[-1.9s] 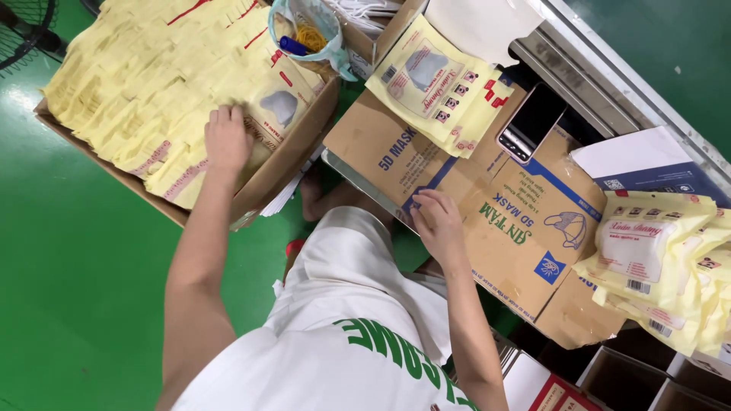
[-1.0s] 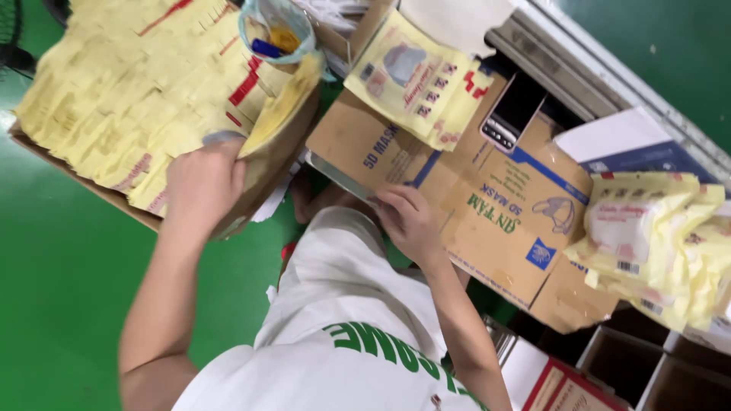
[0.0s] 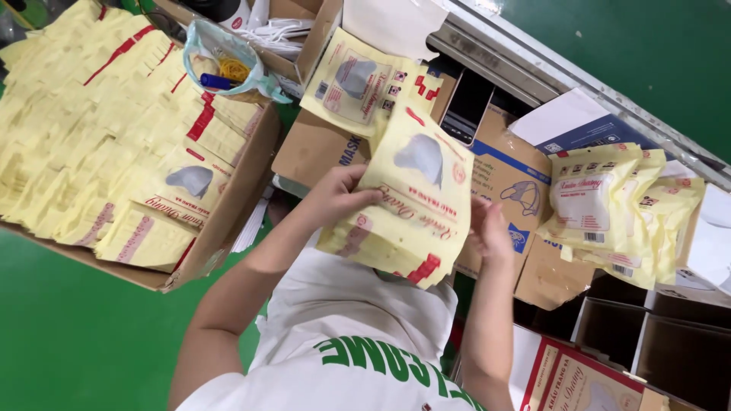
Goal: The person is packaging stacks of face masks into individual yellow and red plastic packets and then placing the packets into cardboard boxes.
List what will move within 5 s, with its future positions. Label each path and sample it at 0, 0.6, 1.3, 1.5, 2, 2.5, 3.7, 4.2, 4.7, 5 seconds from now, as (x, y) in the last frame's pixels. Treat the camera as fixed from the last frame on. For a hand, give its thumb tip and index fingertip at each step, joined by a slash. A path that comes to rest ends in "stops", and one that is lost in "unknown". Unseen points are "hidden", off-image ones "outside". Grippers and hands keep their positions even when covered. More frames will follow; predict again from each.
stack of empty yellow packets: (409, 194) (481, 166) (368, 85) (368, 78) stops
stack of white face masks: hidden hidden hidden hidden hidden outside (509, 180) (471, 196) (466, 185) (481, 200)
left hand: (379, 197)/(387, 185) (430, 221)/(429, 165) (330, 93)/(321, 86) (345, 143)/(329, 135) (366, 174)/(382, 190) (248, 39)/(221, 62) (479, 195)/(499, 118) (445, 221)/(467, 166) (453, 192)/(451, 171) (410, 106)/(410, 93)
right hand: (508, 192)/(462, 198) (457, 215)/(465, 196) (386, 195)/(397, 173) (376, 176)/(388, 156) (362, 213)/(359, 198) (428, 202)/(426, 192) (486, 218)/(511, 207) (449, 215)/(509, 193) (472, 207)/(479, 197) (478, 219)/(491, 213)

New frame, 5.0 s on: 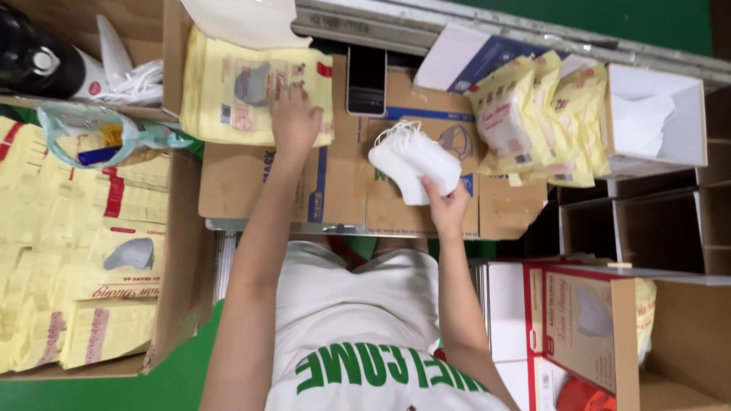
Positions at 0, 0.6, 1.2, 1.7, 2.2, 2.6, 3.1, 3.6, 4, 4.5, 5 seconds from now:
stack of white face masks: (416, 162) (398, 167) (448, 191) hidden hidden hidden hidden hidden hidden hidden hidden
yellow mask packet: (265, 96) (389, 125) (383, 187) (381, 200) (403, 201) (440, 178) (533, 122) hidden hidden hidden hidden
yellow mask packet: hidden hidden hidden (456, 138) (456, 138) (456, 138) (448, 144) (495, 101) (483, 87) (590, 159) (703, 224)
bunch of filled yellow packets: (539, 120) (539, 120) (539, 120) (539, 120) (539, 120) (539, 120) (539, 120) (551, 101) (611, 159) (664, 315) (698, 323)
left hand: (312, 102)/(305, 90) (382, 160)/(369, 147) (406, 193)/(398, 177) (407, 176)/(399, 169) (414, 183)/(415, 174) (419, 147)/(422, 143) (429, 151)/(420, 145) (521, 127)/(473, 76) (464, 111)/(449, 52) (543, 180)/(540, 110) (652, 247)/(671, 177)
right hand: (423, 179)/(432, 168) (414, 177)/(426, 158) (439, 197)/(452, 171) (432, 206)/(427, 199) (434, 205)/(435, 199) (453, 210)/(465, 177) (539, 126)/(563, 104) (522, 126)/(588, 106) (625, 212)/(679, 219) (703, 355)/outside outside

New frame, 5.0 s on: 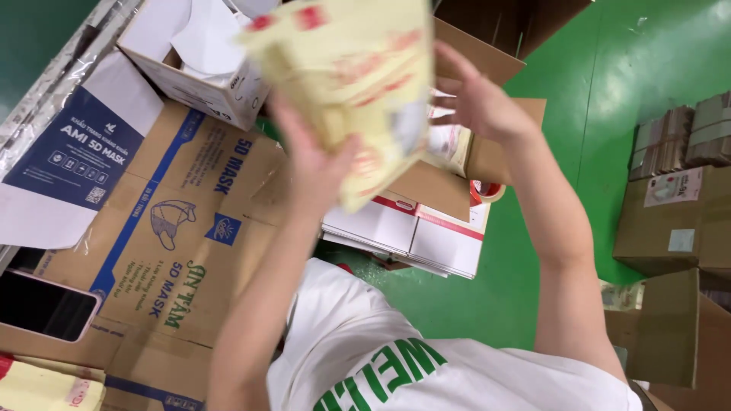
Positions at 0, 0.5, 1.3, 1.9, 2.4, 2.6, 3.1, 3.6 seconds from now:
yellow mask packet: (352, 91) (441, 114) (428, 171) hidden hidden hidden hidden hidden
red and white cardboard box: (457, 131) (450, 125) (419, 183) (430, 187) (435, 174) (429, 184) (438, 182) (438, 182)
red tape dispenser: (487, 191) (487, 191) (487, 191) (487, 191) (466, 167) (487, 127) (433, 153) (484, 176)
left hand: (357, 140)/(290, 80) (405, 196)/(412, 175) (409, 292)/(395, 220) (383, 195)/(354, 143) (364, 177)/(366, 148) (359, 179)/(363, 154) (357, 129)/(365, 140) (343, 149)/(347, 161)
right hand: (452, 101)/(425, 58) (458, 120)/(476, 60) (515, 151)/(530, 127) (435, 189)/(442, 185) (473, 179)/(484, 174) (525, 144)/(511, 134) (476, 154)/(462, 150) (516, 169)/(514, 168)

